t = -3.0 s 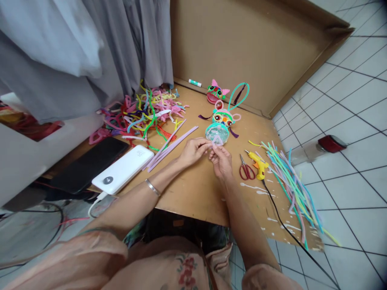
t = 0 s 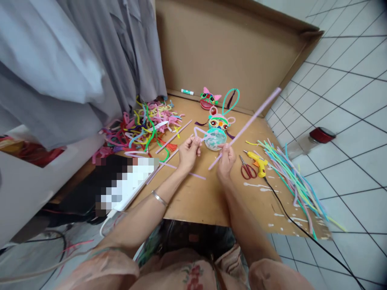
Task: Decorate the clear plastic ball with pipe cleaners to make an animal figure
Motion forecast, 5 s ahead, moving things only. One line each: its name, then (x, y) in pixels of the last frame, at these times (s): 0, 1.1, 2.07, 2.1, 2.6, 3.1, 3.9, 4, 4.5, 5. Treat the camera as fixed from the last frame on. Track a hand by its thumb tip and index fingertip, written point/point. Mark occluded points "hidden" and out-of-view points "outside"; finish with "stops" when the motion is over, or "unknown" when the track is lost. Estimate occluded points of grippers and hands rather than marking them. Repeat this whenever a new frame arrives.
bent lilac pipe cleaner shape: (200, 133) (205, 135) (204, 136) (204, 136) (201, 135) (205, 145) (202, 135) (202, 135) (205, 139) (202, 137)
long lilac pipe cleaner: (243, 130) (238, 152) (247, 155) (247, 155) (238, 179) (248, 166) (240, 163) (236, 183) (184, 191) (212, 182)
left hand: (201, 137)/(199, 145) (203, 138)/(204, 139) (202, 136)/(202, 141) (202, 136)/(202, 142) (199, 135)/(197, 143) (205, 144)/(201, 149) (201, 136)/(199, 143) (202, 137)/(200, 144) (202, 141)/(203, 143) (199, 140)/(200, 143)
right hand: (226, 145)/(218, 148) (216, 145)/(217, 147) (216, 146)/(216, 148) (216, 146)/(216, 148) (209, 150)/(207, 149) (208, 150)/(204, 148) (209, 148)/(206, 148) (207, 149)/(207, 146) (201, 152)/(203, 146) (200, 150)/(201, 146)

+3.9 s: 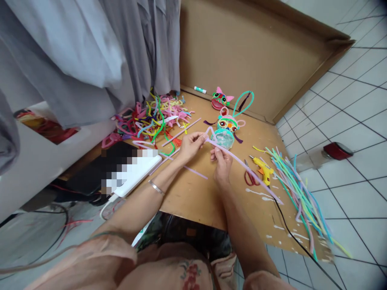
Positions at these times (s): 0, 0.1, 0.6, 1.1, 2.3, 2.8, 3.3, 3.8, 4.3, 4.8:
bent lilac pipe cleaner shape: (210, 135) (210, 135) (213, 139) (210, 137) (221, 151) (220, 149) (223, 153) stops
long lilac pipe cleaner: (247, 168) (240, 188) (185, 187) (215, 184) (263, 193) (256, 192) (249, 192) (254, 194) (253, 189) (255, 188)
left hand: (210, 135)/(206, 142) (210, 136)/(207, 143) (209, 141)/(210, 143) (207, 139)/(207, 142) (220, 150)/(217, 155) (218, 149)/(218, 153) (221, 152)/(221, 155) (220, 151)/(217, 154) (220, 151)/(216, 154) (221, 151)/(217, 150)
right hand: (216, 148)/(212, 148) (214, 149)/(214, 146) (207, 151)/(210, 146) (206, 149)/(208, 145) (223, 157)/(220, 157) (222, 157)/(220, 156) (219, 156)/(218, 156) (220, 156)/(219, 158) (220, 157)/(218, 158) (222, 157)/(221, 159)

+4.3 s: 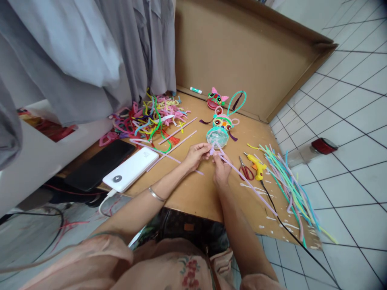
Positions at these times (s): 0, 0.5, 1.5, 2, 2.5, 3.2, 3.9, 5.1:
long lilac pipe cleaner: (246, 181) (247, 181) (252, 176) (250, 176) (254, 174) (250, 180) (253, 185) (254, 189)

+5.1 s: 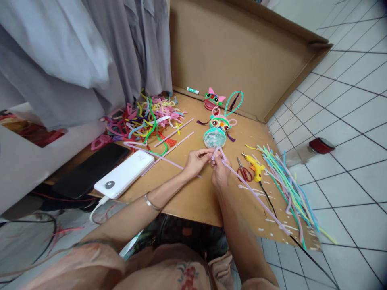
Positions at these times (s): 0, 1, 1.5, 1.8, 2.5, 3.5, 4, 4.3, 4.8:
bent lilac pipe cleaner shape: (218, 153) (217, 153) (215, 153) (208, 151) (213, 149) (213, 147) (210, 146) (205, 144) (210, 156)
long lilac pipe cleaner: (252, 192) (254, 189) (249, 189) (238, 189) (247, 181) (246, 182) (241, 176) (242, 184) (226, 115)
left hand: (215, 155)/(215, 153) (215, 153)/(213, 153) (214, 150)/(210, 156) (207, 144)/(203, 152) (214, 150)/(211, 150) (211, 147)/(209, 148) (212, 148)/(205, 155) (208, 145)/(202, 153) (208, 155)/(205, 161)
right hand: (215, 152)/(216, 156) (212, 153)/(217, 156) (210, 153)/(215, 154) (206, 155)/(210, 153) (213, 153)/(213, 156) (215, 154)/(215, 156) (213, 154)/(214, 155) (212, 155)/(211, 153) (211, 148)/(208, 152)

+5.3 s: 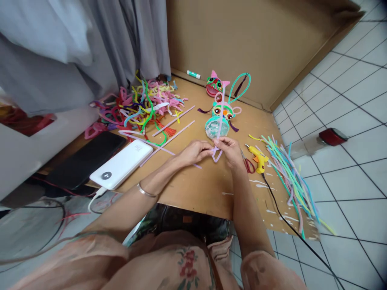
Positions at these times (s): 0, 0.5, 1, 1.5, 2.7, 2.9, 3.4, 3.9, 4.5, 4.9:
bent lilac pipe cleaner shape: (216, 155) (216, 142) (209, 130) (210, 137) (210, 134) (210, 134) (211, 135) (210, 135) (203, 129) (206, 135)
long lilac pipe cleaner: (221, 117) (232, 128) (217, 142) (217, 143) (220, 143) (220, 143) (220, 143) (219, 142) (214, 142) (235, 144)
left hand: (217, 154)/(214, 157) (216, 144)/(214, 146) (209, 133)/(203, 139) (211, 136)/(207, 140) (209, 132)/(205, 139) (209, 133)/(204, 139) (211, 134)/(207, 140) (212, 135)/(208, 142) (206, 131)/(199, 140) (210, 138)/(202, 145)
right hand: (214, 142)/(215, 142) (222, 136)/(217, 136) (210, 140)/(208, 138) (211, 138)/(211, 142) (209, 141)/(208, 143) (208, 141)/(208, 142) (210, 140)/(210, 143) (210, 140)/(209, 144) (213, 143)/(210, 139) (215, 144)/(213, 141)

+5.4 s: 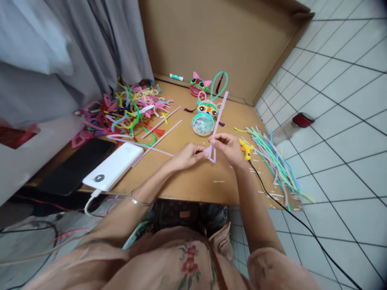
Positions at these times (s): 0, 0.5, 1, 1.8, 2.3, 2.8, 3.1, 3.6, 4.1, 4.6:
bent lilac pipe cleaner shape: (211, 154) (225, 160) (228, 139) (216, 124) (204, 123) (202, 125) (202, 128) (203, 127) (202, 127) (193, 120)
long lilac pipe cleaner: (219, 119) (224, 134) (233, 141) (222, 141) (211, 137) (207, 131) (207, 132) (208, 132) (205, 131) (203, 139)
left hand: (211, 156)/(203, 162) (223, 162)/(219, 167) (230, 145)/(222, 149) (217, 126)/(210, 135) (204, 119)/(202, 126) (202, 121)/(198, 128) (202, 123)/(199, 131) (204, 126)/(199, 134) (207, 127)/(201, 135) (198, 120)/(193, 131)
right hand: (208, 140)/(210, 143) (223, 145)/(220, 129) (225, 139)/(224, 141) (216, 127)/(216, 129) (203, 127)/(203, 128) (202, 129)/(203, 133) (203, 131)/(206, 137) (204, 131)/(206, 138) (204, 131)/(204, 136) (206, 136)/(201, 135)

